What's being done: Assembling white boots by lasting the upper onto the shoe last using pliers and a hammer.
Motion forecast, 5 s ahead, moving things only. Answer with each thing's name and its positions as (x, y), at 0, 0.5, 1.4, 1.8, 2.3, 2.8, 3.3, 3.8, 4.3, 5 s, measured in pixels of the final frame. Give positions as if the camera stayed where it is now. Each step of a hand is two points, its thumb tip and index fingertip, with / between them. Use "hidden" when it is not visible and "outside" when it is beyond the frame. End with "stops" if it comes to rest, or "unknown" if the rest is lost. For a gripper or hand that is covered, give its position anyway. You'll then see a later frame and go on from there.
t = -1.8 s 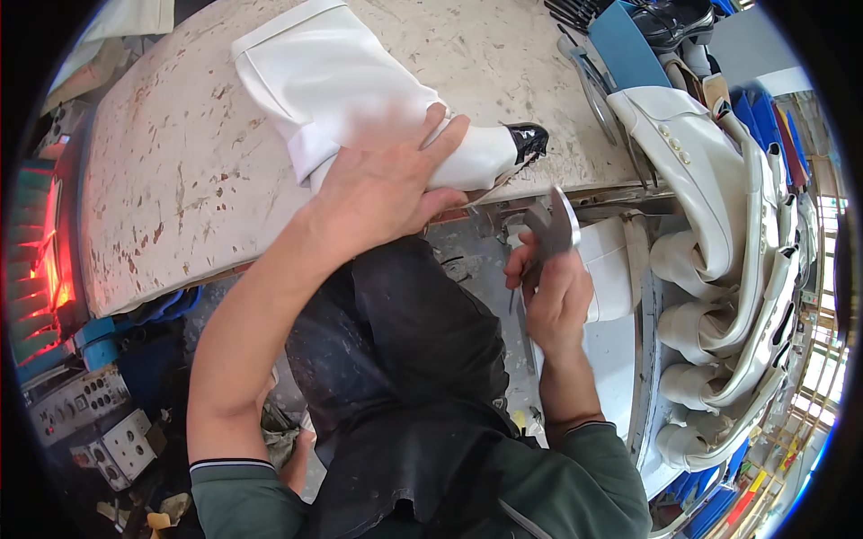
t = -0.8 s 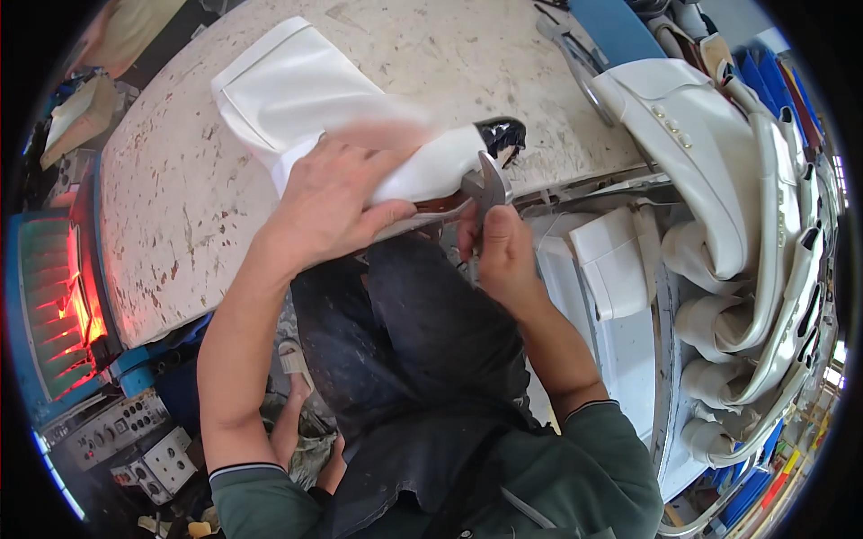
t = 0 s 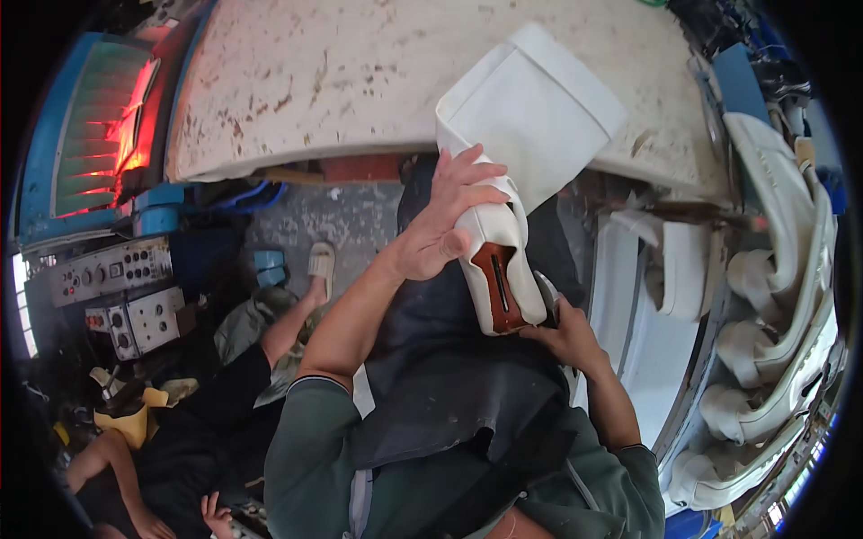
white boot with black toe cap: (510, 175) (496, 212) (491, 203) (490, 204) (495, 200) (499, 206) (494, 209) (494, 211) (418, 215) (498, 268)
metal lasting pliers: (553, 303) (540, 312) (486, 269) (510, 276) (486, 251) (501, 269) (492, 304) (533, 299) (610, 253) (705, 271)
left hand: (468, 247)/(504, 189) (478, 256)/(492, 220) (446, 217)/(483, 219) (435, 219)/(476, 225) (453, 211)/(480, 222) (460, 202)/(489, 216) (466, 206)/(491, 220) (462, 203)/(490, 214) (428, 333)/(445, 291) (526, 322)/(516, 204)
right hand: (522, 332)/(540, 296) (526, 329)/(536, 306) (487, 289)/(504, 278) (498, 285)/(503, 308) (480, 264)/(523, 273) (506, 289)/(524, 284) (508, 316)/(508, 300) (524, 312)/(539, 310) (599, 249)/(586, 257) (785, 330)/(791, 281)

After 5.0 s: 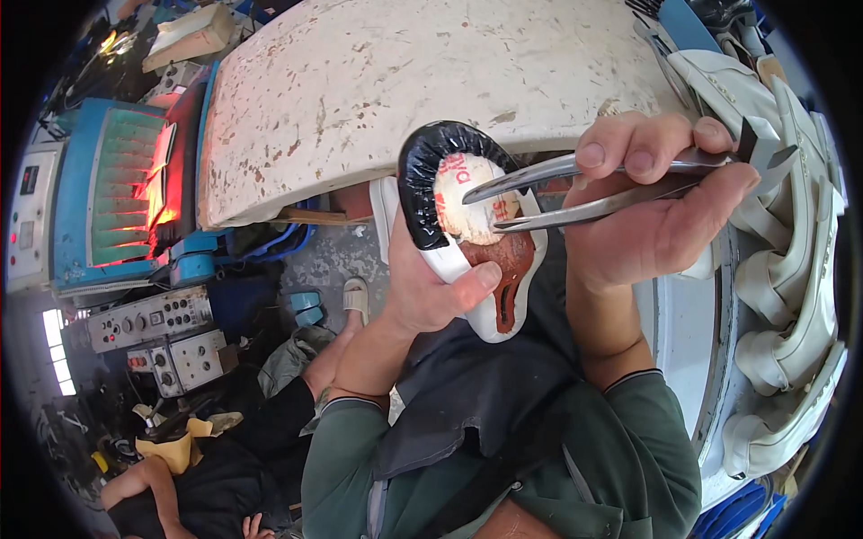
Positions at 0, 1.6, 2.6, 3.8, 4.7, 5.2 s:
white boot with black toe cap: (465, 229) (473, 239) (439, 155) (577, 366) (659, 287) (678, 251)
metal lasting pliers: (647, 178) (545, 264) (569, 67) stops
left hand: (497, 270)/(472, 177) (499, 276)/(481, 198) (542, 231)/(442, 104) (534, 382)/(560, 365) (671, 309)/(671, 315) (701, 258)/(696, 265)
right hand: (754, 198)/(711, 130) (542, 282)/(528, 300) (480, 262)/(520, 158) (608, 380)/(598, 343) (627, 336)/(656, 329) (662, 284)/(674, 284)

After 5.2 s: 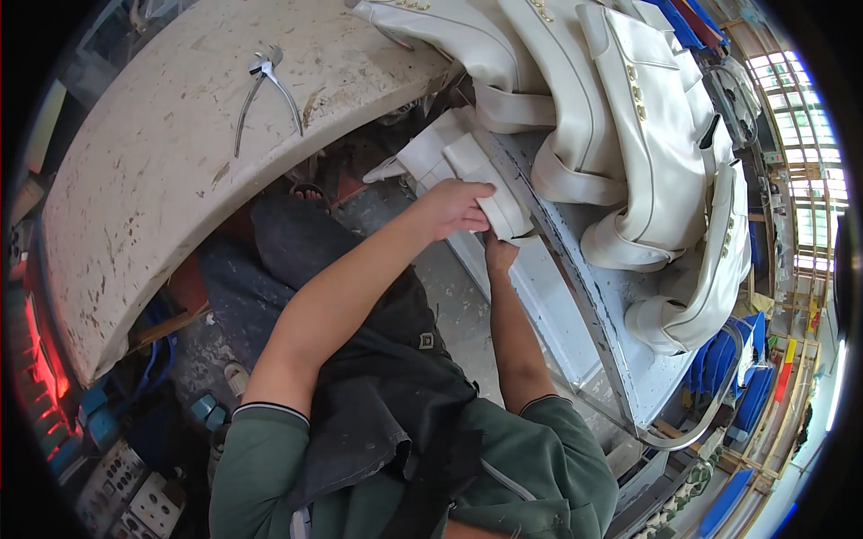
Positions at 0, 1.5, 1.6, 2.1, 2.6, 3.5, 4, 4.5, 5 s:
white boot with black toe cap: (483, 189) (531, 167) (530, 164) (495, 187) (495, 183) (521, 168) stops
metal lasting pliers: (267, 88) (267, 88) (267, 88) (267, 88) (267, 88) (267, 88) (279, 81) (339, 70) (364, 44)
left hand: (489, 188)/(492, 195) (491, 138)/(471, 121) (483, 122)/(472, 109) (452, 136)/(449, 125) (151, 222)/(143, 215) (179, 189)/(171, 185) (207, 189)/(175, 180) (312, 121)/(290, 94) (181, 158)/(150, 168)
right hand: (486, 226)/(501, 218) (490, 238)/(508, 225) (488, 243)/(499, 236) (487, 248)/(495, 252) (490, 247)/(500, 246) (332, 204)/(340, 177) (284, 102)/(309, 86) (352, 68)/(349, 66) (372, 53)/(369, 54)

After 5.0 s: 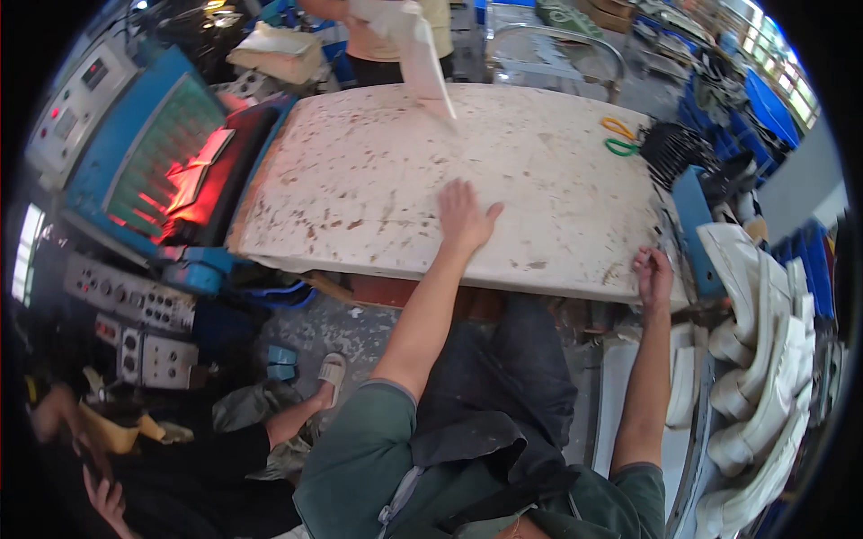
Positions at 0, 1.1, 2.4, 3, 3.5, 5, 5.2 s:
metal lasting pliers: (657, 243) (629, 229) stops
white boot with black toe cap: (415, 51) (415, 51) (415, 51) (415, 51) (415, 51) (480, 335) (478, 329)
left hand: (494, 207)/(459, 185) (480, 247)/(470, 250) (458, 243)/(453, 248) (473, 222)/(475, 231) (473, 210)/(473, 208) (494, 363)/(489, 326) (505, 360)/(486, 323)
right hand: (653, 250)/(650, 248) (631, 240)/(643, 232) (624, 242)/(636, 234) (629, 239)/(640, 232) (556, 209)/(579, 185) (522, 369)/(517, 349) (601, 247)/(621, 233)

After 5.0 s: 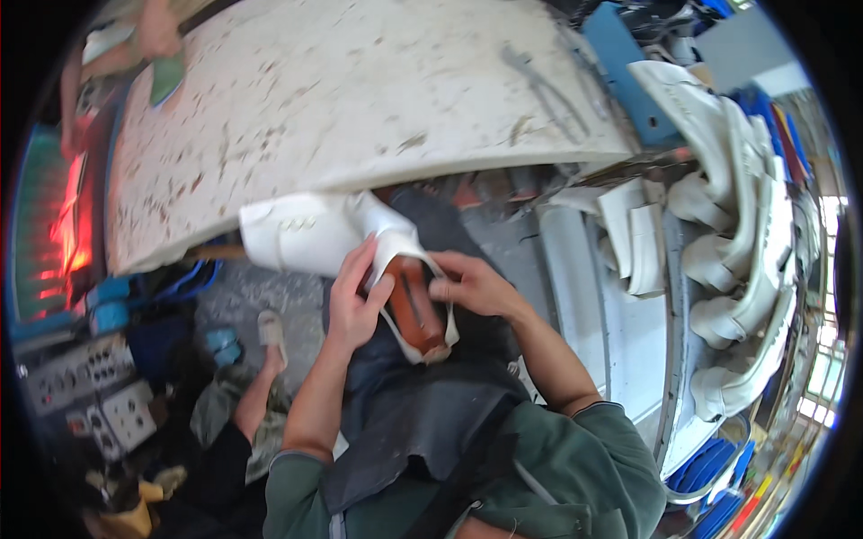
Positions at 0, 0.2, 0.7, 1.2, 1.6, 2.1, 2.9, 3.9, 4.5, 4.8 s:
metal lasting pliers: (539, 86) (539, 86) (596, 176) (545, 284) (448, 293) (429, 278) (431, 280) (410, 275) (540, 225) (512, 197)
white boot with black toe cap: (371, 256) (358, 249) (323, 274) (365, 273) (347, 270) (341, 248) (332, 236) (329, 282) (308, 57) (496, 74)
left hand: (402, 284)/(381, 240) (411, 279)/(373, 240) (411, 294)/(380, 246) (408, 281)/(386, 245) (401, 283)/(380, 248) (402, 288)/(382, 250) (395, 295)/(376, 251) (398, 334)/(358, 282) (349, 222)/(300, 149) (434, 166)/(459, 108)
right hand: (437, 283)/(426, 257) (504, 106)/(528, 85) (599, 164)/(581, 159) (550, 256)/(541, 266) (464, 297)/(448, 303) (436, 301)/(447, 287) (433, 312)/(440, 307) (405, 294)/(419, 277) (500, 208)/(480, 200) (489, 209)/(469, 198)

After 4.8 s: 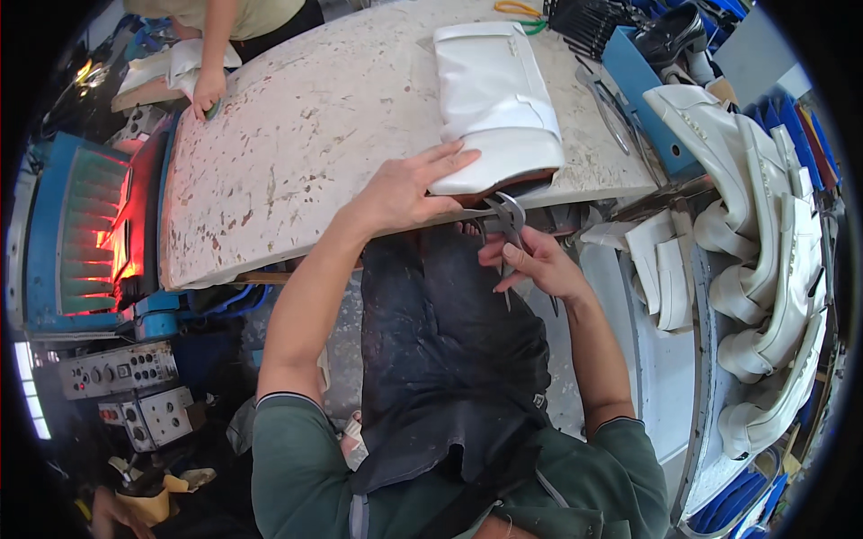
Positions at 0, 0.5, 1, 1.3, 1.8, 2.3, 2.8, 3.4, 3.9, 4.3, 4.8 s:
metal lasting pliers: (514, 236) (510, 222) (498, 224) (523, 219) (531, 228) (528, 171) (516, 177) (573, 218) (610, 144) (499, 228) (493, 220)
white boot with black toe cap: (496, 121) (497, 129) (504, 132) (506, 127) (504, 117) (499, 113) (498, 119) (500, 100) (451, 103) (451, 125) (447, 129)
left hand: (455, 207)/(474, 152) (458, 210)/(479, 160) (480, 202)/(478, 162) (485, 194)/(491, 155) (515, 170)/(499, 143) (498, 170)/(491, 133) (466, 186)/(472, 139) (515, 165)/(495, 121) (437, 160)/(427, 152) (462, 195)/(462, 154) (457, 193)/(452, 147)
right hand: (507, 246)/(491, 235) (497, 235)/(501, 219) (489, 241)/(499, 229) (510, 230)/(506, 225) (529, 228)/(523, 230) (536, 199)/(528, 206) (513, 192)/(509, 203) (547, 217)/(551, 204) (578, 158)/(590, 142) (487, 239)/(486, 231) (482, 236)/(494, 235)

